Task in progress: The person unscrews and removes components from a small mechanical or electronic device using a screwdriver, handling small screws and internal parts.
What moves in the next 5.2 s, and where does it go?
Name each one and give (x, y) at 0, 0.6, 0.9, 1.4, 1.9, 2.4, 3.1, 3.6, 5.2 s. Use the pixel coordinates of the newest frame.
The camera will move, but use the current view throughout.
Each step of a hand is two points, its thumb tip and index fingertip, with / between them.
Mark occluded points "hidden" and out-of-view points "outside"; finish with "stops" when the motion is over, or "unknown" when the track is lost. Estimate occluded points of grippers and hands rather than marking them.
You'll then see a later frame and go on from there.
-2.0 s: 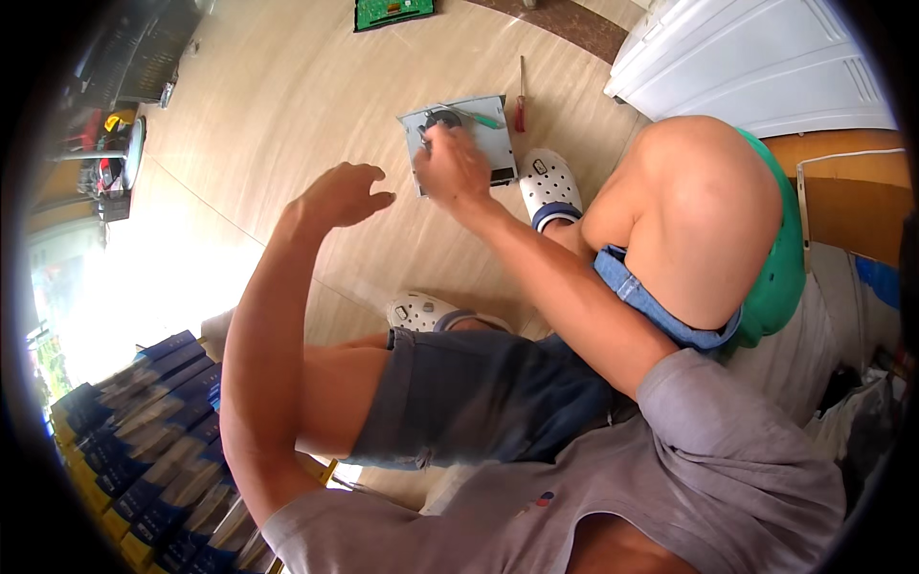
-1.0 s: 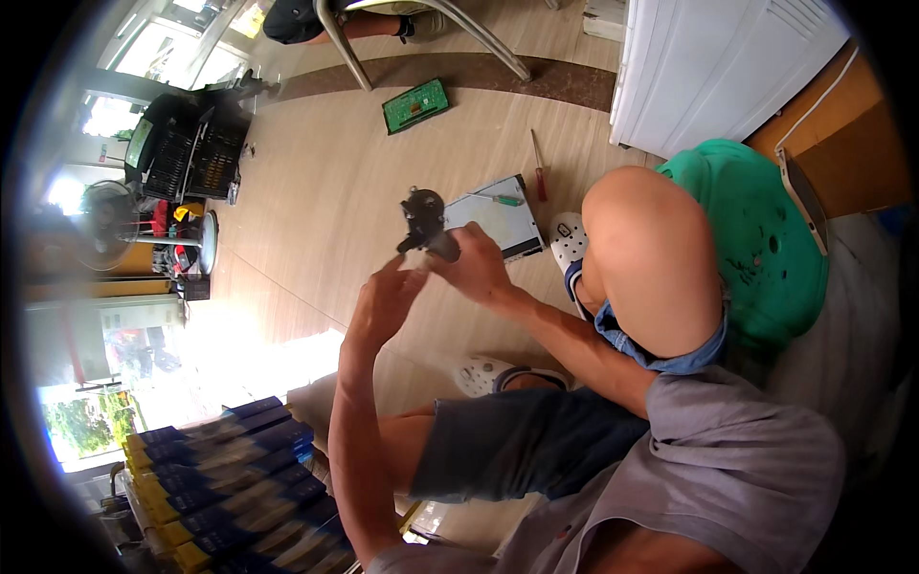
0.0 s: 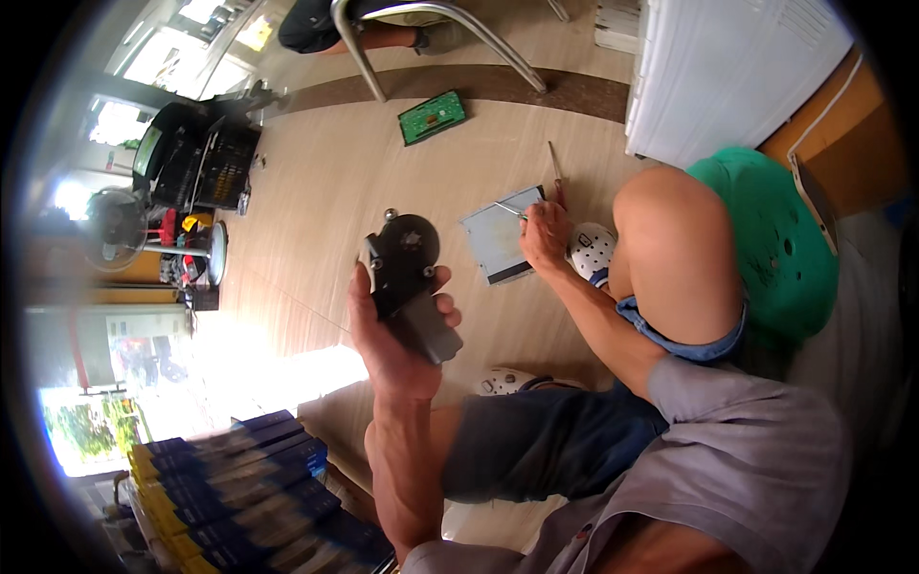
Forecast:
black gear motor assembly: (409, 287) (434, 271) (445, 261) (446, 266) (447, 265) (447, 266) (438, 267) (409, 276) (411, 256)
green-handled screwdriver: (520, 215) (521, 228) (506, 251) (494, 260) (493, 251) (499, 245) (507, 244) (487, 264) (519, 258)
left hand: (348, 269)/(418, 247) (373, 254)/(438, 229) (370, 248)/(458, 230) (359, 259)/(462, 245) (366, 256)/(466, 243) (365, 258)/(469, 244) (372, 261)/(442, 232) (350, 298)/(399, 234) (422, 278)/(407, 221)
right hand: (521, 220)/(528, 212) (572, 233)/(555, 198) (529, 270)/(528, 226) (509, 277)/(515, 234) (512, 264)/(511, 228) (520, 252)/(521, 214) (535, 224)/(531, 230) (511, 246)/(490, 229) (527, 240)/(528, 221)

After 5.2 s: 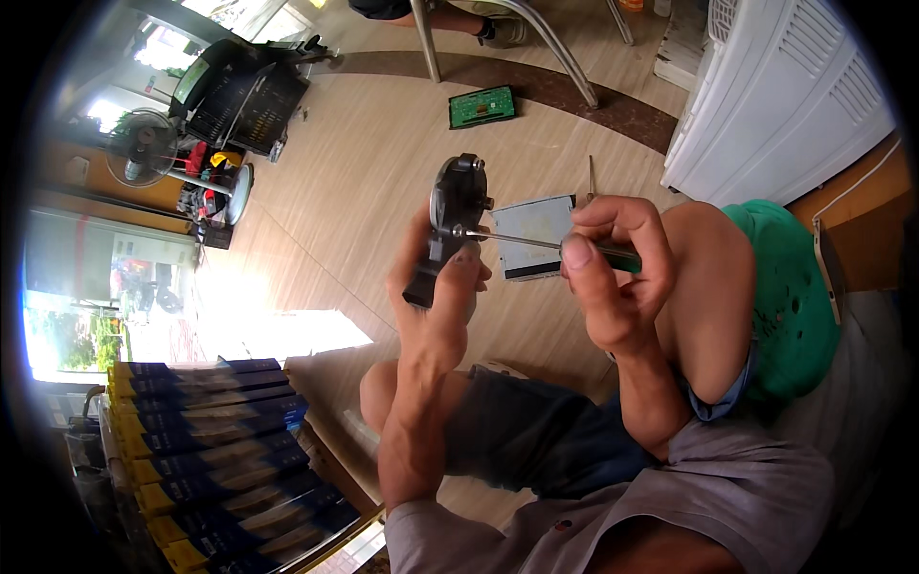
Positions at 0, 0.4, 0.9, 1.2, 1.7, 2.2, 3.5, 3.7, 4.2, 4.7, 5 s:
black gear motor assembly: (454, 227) (456, 226) (456, 225) (456, 224) (456, 223) (465, 214) (487, 196) (420, 239) (413, 232) stops
green-handled screwdriver: (561, 247) (566, 247) (564, 246) (565, 245) (568, 242) (571, 238) (589, 223) (507, 231) (524, 231) (515, 232) (516, 228)
left hand: (462, 249)/(456, 194) (466, 236)/(457, 192) (465, 235)/(450, 191) (467, 234)/(449, 190) (467, 234)/(450, 189) (467, 237)/(459, 189) (454, 208)/(475, 204) (403, 221)/(436, 218) (384, 215)/(408, 197) (384, 219)/(417, 208) (385, 219)/(415, 207)
right hand: (570, 233)/(574, 217) (577, 233)/(578, 210) (579, 227)/(581, 207) (582, 225)/(584, 205) (587, 225)/(581, 209) (581, 217)/(578, 212) (582, 212)/(579, 181) (535, 222)/(532, 192) (517, 222)/(523, 191) (510, 221)/(515, 198) (504, 222)/(515, 192)

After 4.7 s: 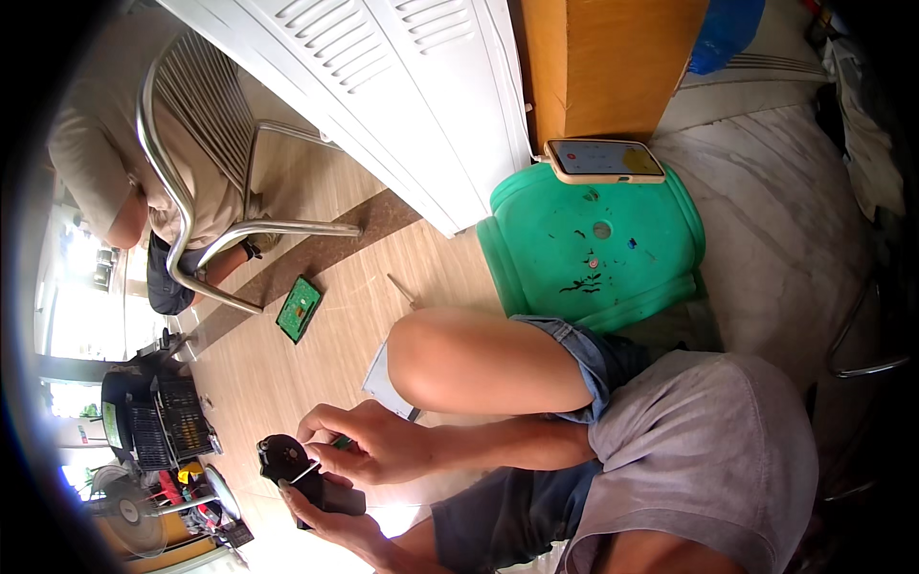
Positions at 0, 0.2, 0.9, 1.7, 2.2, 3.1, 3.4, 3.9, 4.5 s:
black gear motor assembly: (306, 481) (303, 479) (289, 474) (284, 475) (307, 472) (309, 483) (308, 482) (311, 494) (321, 480)
left hand: (279, 490)/(294, 461) (282, 488)/(295, 459) (277, 470)/(285, 441) (273, 442)/(284, 417) (277, 446)/(287, 422) (280, 449)/(293, 429) (282, 452)/(294, 432) (286, 486)/(297, 464) (304, 481)/(318, 469)
right hand: (316, 456)/(306, 440) (313, 460)/(303, 438) (321, 474)/(309, 454) (305, 453)/(300, 439) (316, 452)/(313, 439) (320, 444)/(318, 433) (318, 445)/(316, 434) (316, 469)/(313, 457) (339, 453)/(330, 440)

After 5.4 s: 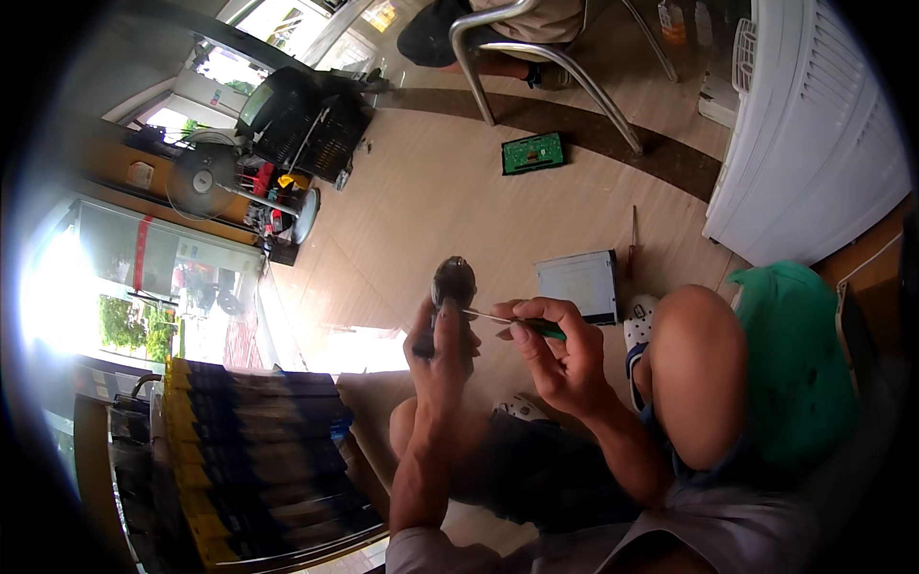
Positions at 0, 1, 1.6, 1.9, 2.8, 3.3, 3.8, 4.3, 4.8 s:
black gear motor assembly: (454, 301) (449, 308) (455, 306) (453, 313) (460, 314) (461, 315) (452, 316) (438, 318) (439, 319)
green-handled screwdriver: (514, 321) (520, 327) (530, 326) (526, 332) (530, 342) (526, 344) (538, 339) (527, 336) (526, 332)
left hand: (448, 300)/(460, 290) (460, 316)/(453, 287) (458, 331)/(450, 282) (455, 333)/(452, 286) (442, 312)/(462, 287) (443, 310)/(465, 289) (420, 309)/(457, 292) (394, 309)/(438, 290) (398, 311)/(441, 291)
right hand: (521, 325)/(522, 305) (537, 323)/(536, 307) (545, 322)/(543, 302) (547, 323)/(542, 304) (538, 346)/(534, 326) (528, 349)/(533, 326) (545, 338)/(549, 328) (527, 334)/(533, 328) (523, 330)/(530, 324)

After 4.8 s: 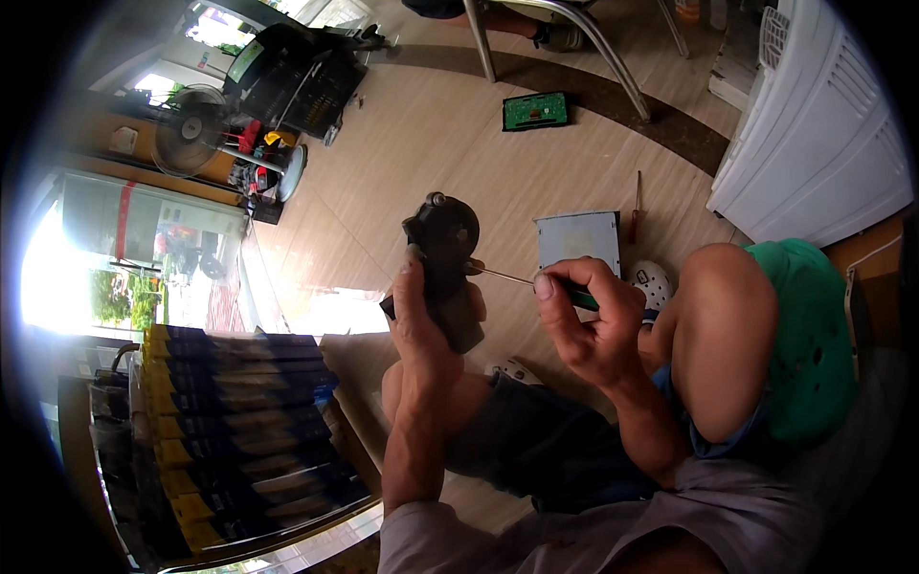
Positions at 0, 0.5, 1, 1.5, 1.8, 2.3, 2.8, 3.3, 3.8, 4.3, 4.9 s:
right hand: (542, 281)/(548, 276) (540, 280)/(549, 273) (533, 285)/(538, 278) (528, 301)/(530, 276) (540, 291)/(544, 267) (540, 294)/(544, 264) (544, 297)/(546, 269) (540, 296)/(542, 269) (544, 292)/(547, 269) (539, 303)/(546, 274) (536, 296)/(545, 267)

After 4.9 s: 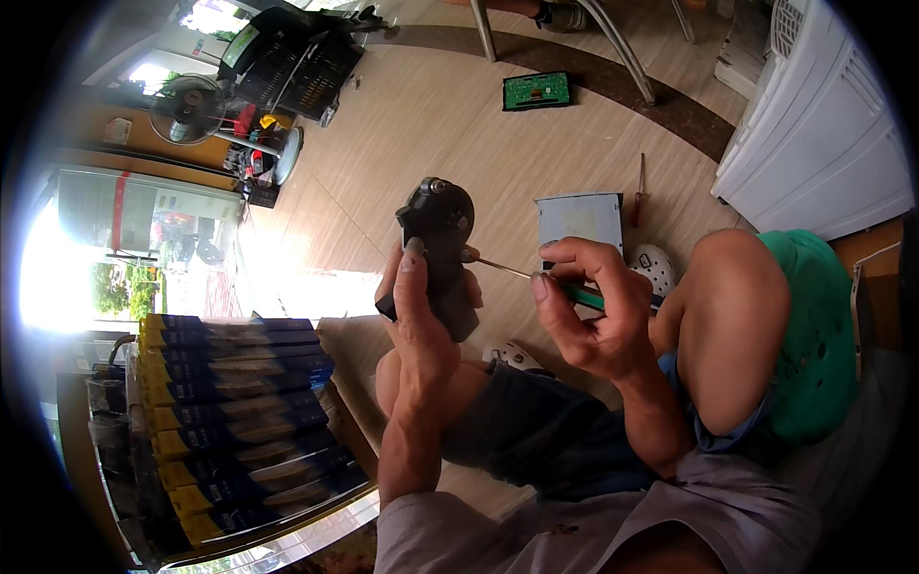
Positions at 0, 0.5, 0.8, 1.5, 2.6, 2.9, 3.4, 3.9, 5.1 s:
black gear motor assembly: (439, 254) (440, 254) (439, 255) (441, 255) (458, 258) (447, 254) (436, 251) (434, 247) (427, 247)
green-handled screwdriver: (543, 280) (542, 280) (541, 279) (569, 284) hidden hidden hidden hidden hidden
left hand: (394, 250)/(449, 229) (398, 249)/(448, 228) (397, 246)/(447, 227) (396, 251)/(446, 224) (430, 251)/(461, 233) (414, 247)/(444, 219) (405, 240)/(435, 215) (403, 234)/(438, 211) (398, 242)/(435, 211)
right hand: (538, 280)/(548, 248) (534, 284)/(548, 246) (532, 287)/(545, 255) (587, 251)/(581, 269) (491, 269)/(495, 252) (487, 272)/(489, 249) (474, 258)/(482, 252) (470, 258)/(470, 245) (469, 261)/(468, 245)

